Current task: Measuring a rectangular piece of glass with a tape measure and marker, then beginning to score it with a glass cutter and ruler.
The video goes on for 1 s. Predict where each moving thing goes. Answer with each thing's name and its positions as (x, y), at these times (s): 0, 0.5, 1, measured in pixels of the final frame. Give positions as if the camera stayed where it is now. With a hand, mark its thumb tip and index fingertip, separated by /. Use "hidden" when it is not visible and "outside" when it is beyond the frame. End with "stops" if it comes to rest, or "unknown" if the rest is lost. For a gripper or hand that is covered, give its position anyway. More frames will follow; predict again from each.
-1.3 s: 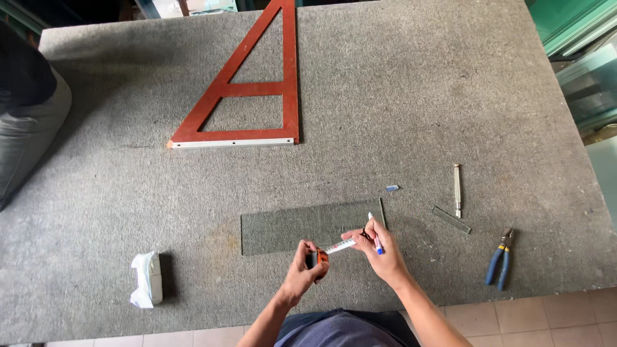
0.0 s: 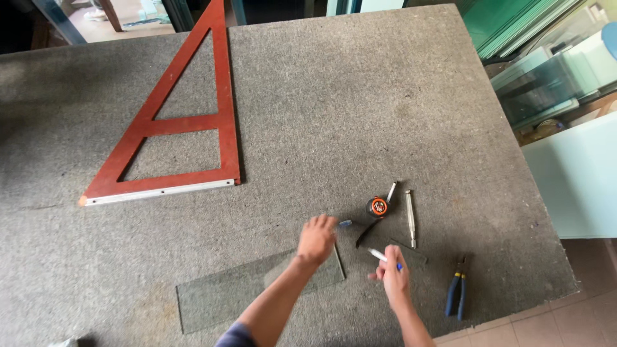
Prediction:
white marker pen: (385, 258) (366, 252) (328, 250)
small blue marker cap: (345, 224) (335, 227) (310, 239)
left hand: (333, 234)/(337, 221) (332, 222)/(336, 215) (305, 235)/(308, 230)
right hand: (390, 247)/(386, 262) (370, 256)/(363, 246) (337, 258)/(331, 250)

